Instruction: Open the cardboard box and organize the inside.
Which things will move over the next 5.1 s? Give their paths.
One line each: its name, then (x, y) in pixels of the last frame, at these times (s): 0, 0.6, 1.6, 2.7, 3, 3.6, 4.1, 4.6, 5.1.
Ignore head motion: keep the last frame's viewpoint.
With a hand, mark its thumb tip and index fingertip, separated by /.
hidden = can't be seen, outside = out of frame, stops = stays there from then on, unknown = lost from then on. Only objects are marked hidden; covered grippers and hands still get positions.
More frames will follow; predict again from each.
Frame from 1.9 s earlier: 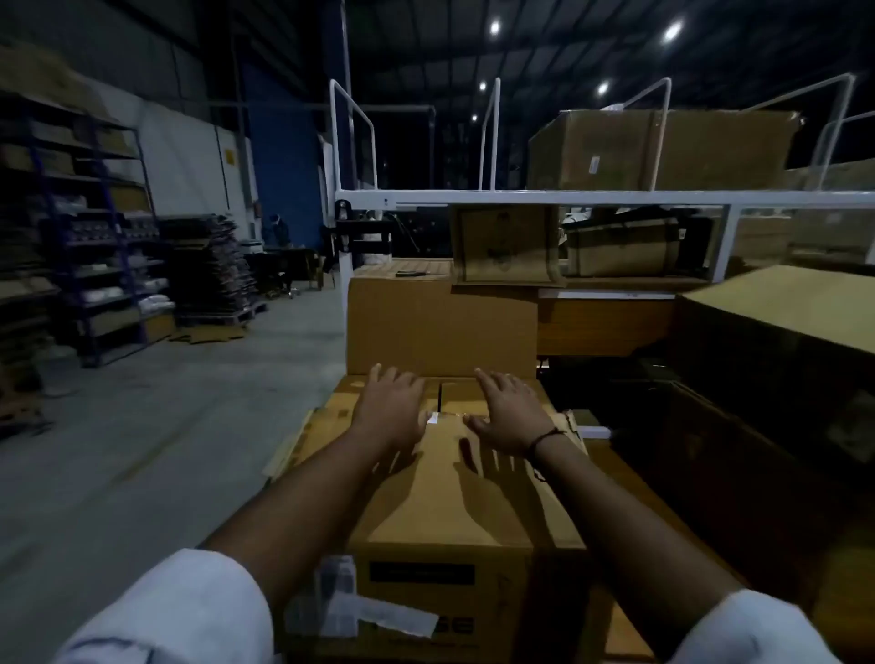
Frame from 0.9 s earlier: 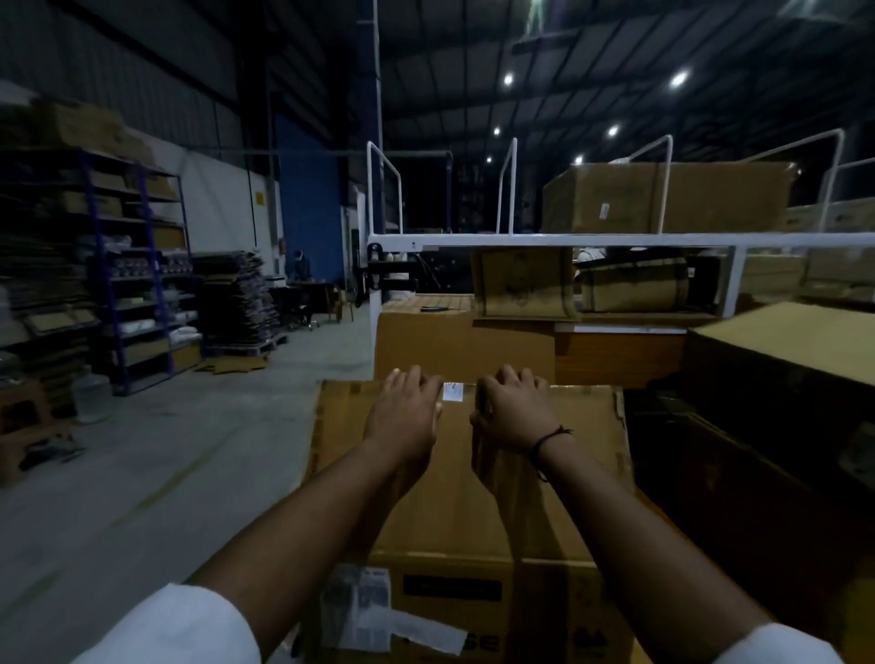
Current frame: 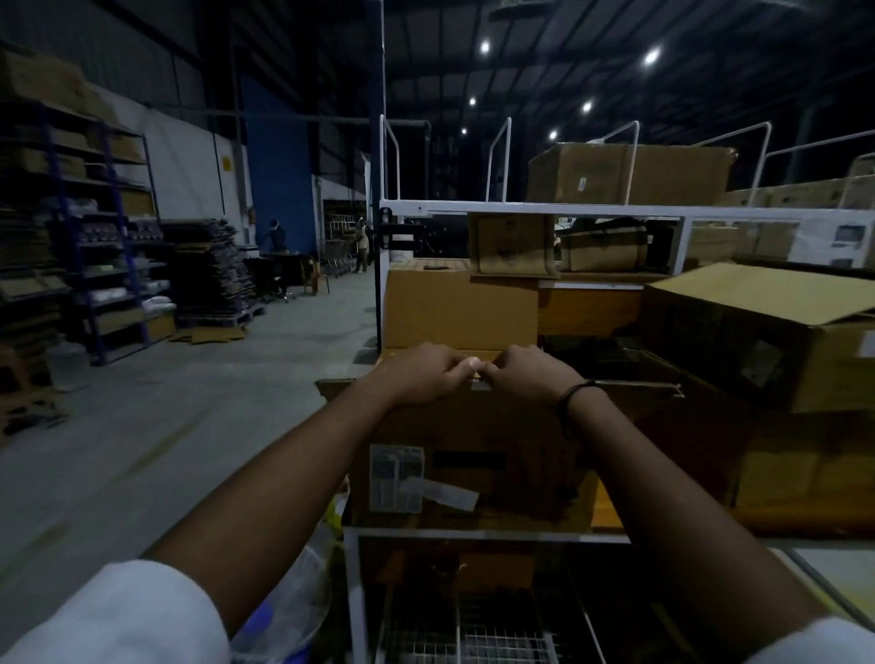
large cardboard box: (468, 431) (472, 428) (476, 406) (462, 425) (455, 422) (453, 420) (455, 422) (461, 420) (462, 423)
left hand: (476, 359)/(474, 367) (447, 486)/(446, 432) (405, 427)/(405, 387) (424, 422)/(420, 423) (478, 427)/(477, 402) (598, 414)/(589, 375) (592, 437)/(594, 412) (527, 447)/(514, 431) (436, 458)/(425, 425)
right hand: (476, 362)/(491, 390) (474, 480)/(478, 437) (405, 375)/(427, 335) (426, 406)/(440, 431) (460, 411)/(465, 405) (572, 369)/(586, 361) (595, 418)/(591, 433) (532, 428)/(536, 423) (434, 453)/(441, 434)

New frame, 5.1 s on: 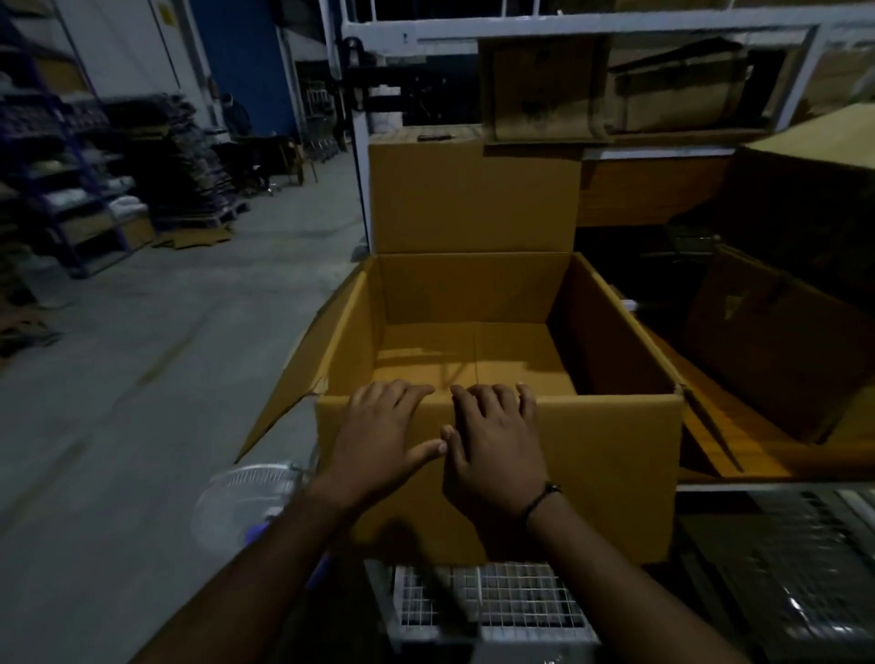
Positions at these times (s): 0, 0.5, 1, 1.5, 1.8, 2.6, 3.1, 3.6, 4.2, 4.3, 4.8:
large cardboard box: (485, 376) (483, 373) (478, 373) (482, 374) (481, 370) (474, 376) (477, 375) (472, 386) (465, 379) (469, 382) (474, 384)
left hand: (450, 432)/(432, 381) (447, 437)/(420, 385) (442, 438)/(416, 390) (438, 442)/(404, 385) (434, 441)/(397, 391) (435, 443)/(402, 395) (440, 447)/(404, 401) (390, 445)/(379, 389) (403, 434)/(362, 386) (405, 434)/(362, 384) (494, 440)/(471, 378)
right hand: (446, 425)/(455, 392) (456, 431)/(470, 392) (469, 455)/(484, 392) (491, 450)/(514, 389) (521, 439)/(553, 397) (573, 423)/(623, 388) (565, 427)/(613, 386) (373, 460)/(378, 384) (426, 462)/(408, 392) (448, 465)/(436, 390) (539, 439)/(568, 375)

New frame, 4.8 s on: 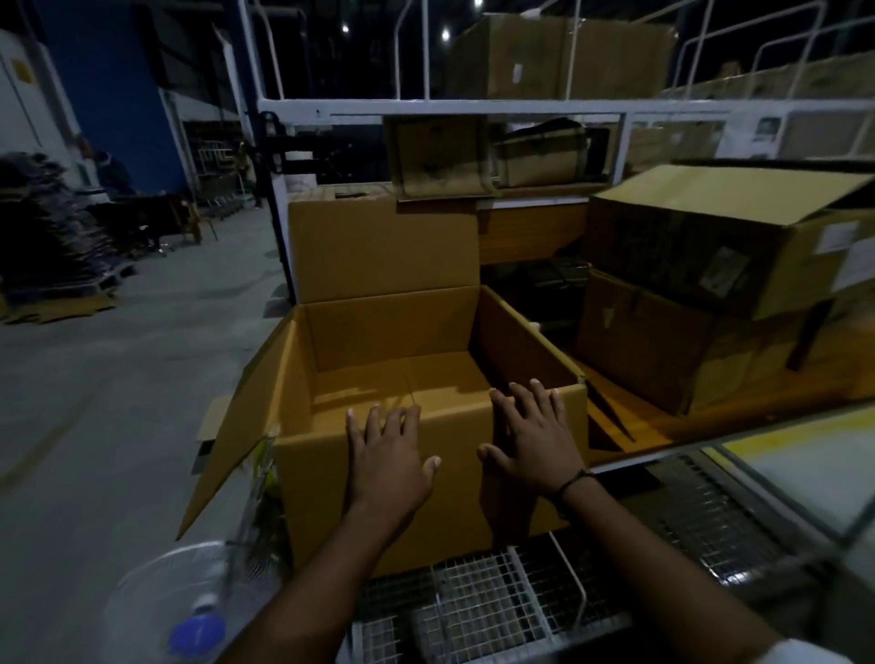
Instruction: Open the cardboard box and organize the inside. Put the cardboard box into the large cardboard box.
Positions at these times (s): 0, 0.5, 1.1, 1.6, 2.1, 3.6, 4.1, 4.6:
large cardboard box: (417, 404) (410, 399) (427, 423) stops
smaller cardboard box with white labels: (725, 235) (725, 235) (725, 235) (739, 230) (729, 245) (722, 255) (707, 246) (574, 259)
left hand: (443, 447)/(415, 397) (575, 403)/(566, 368) (764, 307)/(748, 274) (826, 246)/(806, 204) (716, 247)/(720, 212) (660, 268)/(637, 210) (638, 265)/(611, 201) (503, 292)/(466, 222)
right hand: (479, 440)/(495, 382) (583, 397)/(592, 359) (782, 312)/(804, 285) (801, 292)/(824, 263) (812, 300)/(835, 270) (819, 276)/outside (807, 284)/outside (674, 296)/(749, 232)

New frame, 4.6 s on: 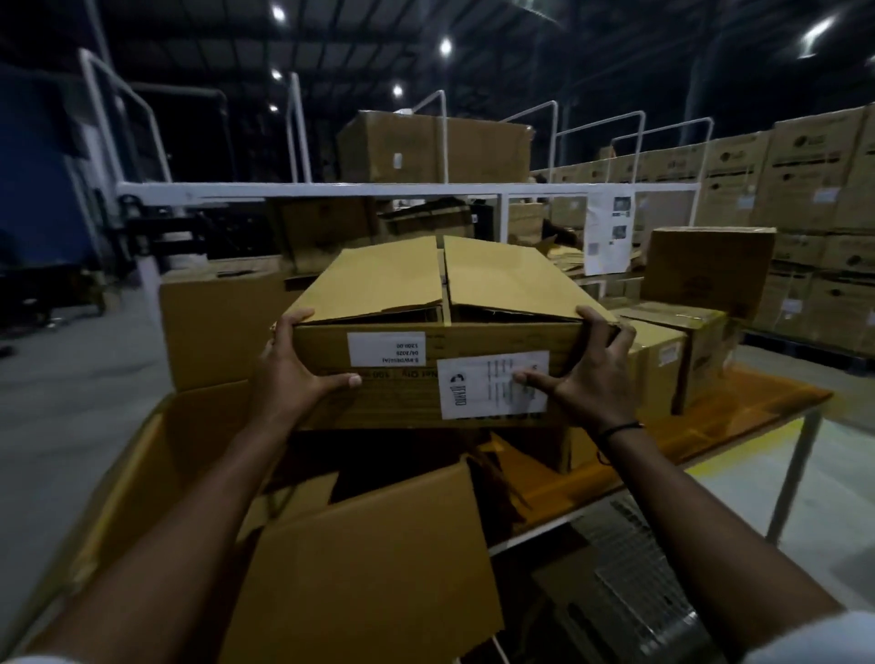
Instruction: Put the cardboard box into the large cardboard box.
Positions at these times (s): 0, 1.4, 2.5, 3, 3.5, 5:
smaller cardboard box with white labels: (444, 335) (290, 463) (327, 450) (328, 454) (327, 452) (268, 460)
left hand: (358, 381)/(313, 312) (262, 502)/(232, 486) (453, 439)/(448, 419) (467, 431)/(453, 414) (480, 439)/(453, 426) (123, 548)/(78, 468)
right hand: (518, 374)/(576, 310) (379, 470)/(392, 462) (450, 421)/(450, 424) (468, 430)/(456, 424) (474, 442)/(461, 435) (97, 496)/(87, 480)

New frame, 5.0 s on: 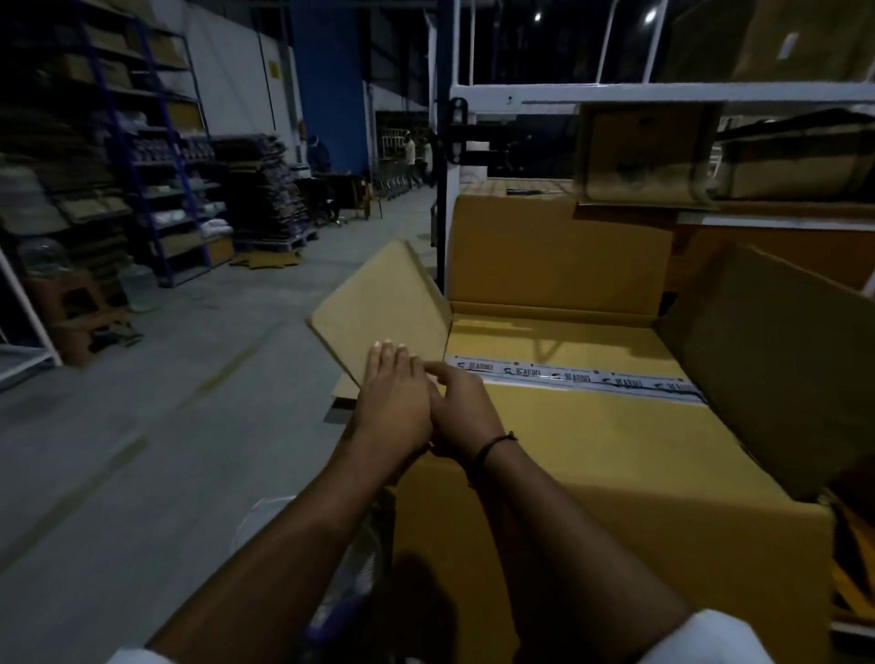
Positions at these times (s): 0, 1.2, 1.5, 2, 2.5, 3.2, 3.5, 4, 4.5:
smaller cardboard box with white labels: (567, 404) (561, 406) (558, 406) (560, 411) (559, 398) (560, 398) (585, 416) (604, 456) (602, 458)
left hand: (433, 431)/(411, 350) (493, 400)/(472, 372) (514, 402)/(492, 379) (519, 403)/(493, 380) (533, 372)/(504, 353) (545, 294)/(515, 318) (573, 283)/(539, 310) (587, 497)/(556, 475) (577, 563)/(542, 454)
right hand: (425, 380)/(416, 362) (540, 397)/(562, 378) (548, 402)/(573, 409) (547, 410)/(577, 416) (547, 379)/(577, 375) (571, 292)/(587, 320) (585, 293)/(603, 323) (591, 500)/(577, 450) (569, 587)/(610, 461)

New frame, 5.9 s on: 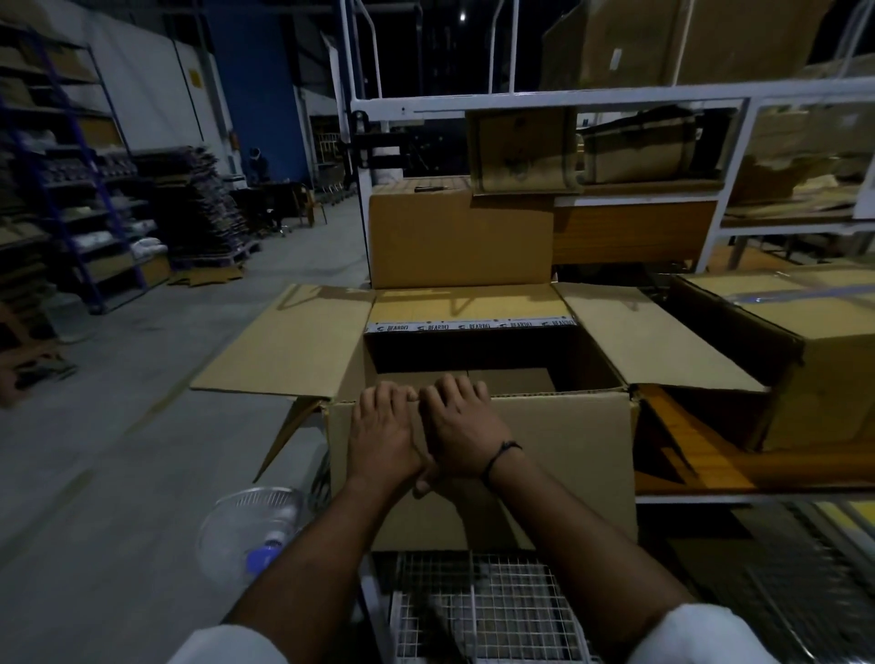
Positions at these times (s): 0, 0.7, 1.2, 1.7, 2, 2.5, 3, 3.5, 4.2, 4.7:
smaller cardboard box with white labels: (476, 383) (476, 389) (481, 388) (480, 388) (474, 388) (478, 387) (481, 385) (479, 369) (460, 333) (464, 330)
left hand: (435, 459)/(407, 398) (462, 464)/(414, 403) (464, 465)/(413, 405) (463, 462)/(414, 402) (461, 461)/(413, 401) (459, 459)/(410, 398) (451, 429)/(416, 406) (446, 372)/(436, 376) (446, 270)/(436, 242) (410, 289)/(388, 271)
right hand: (419, 483)/(426, 394) (505, 453)/(532, 381) (541, 452)/(564, 384) (545, 439)/(548, 370) (508, 441)/(516, 377) (456, 438)/(458, 389) (452, 426)/(465, 400) (454, 397)/(472, 403) (477, 269)/(485, 245) (504, 289)/(521, 250)

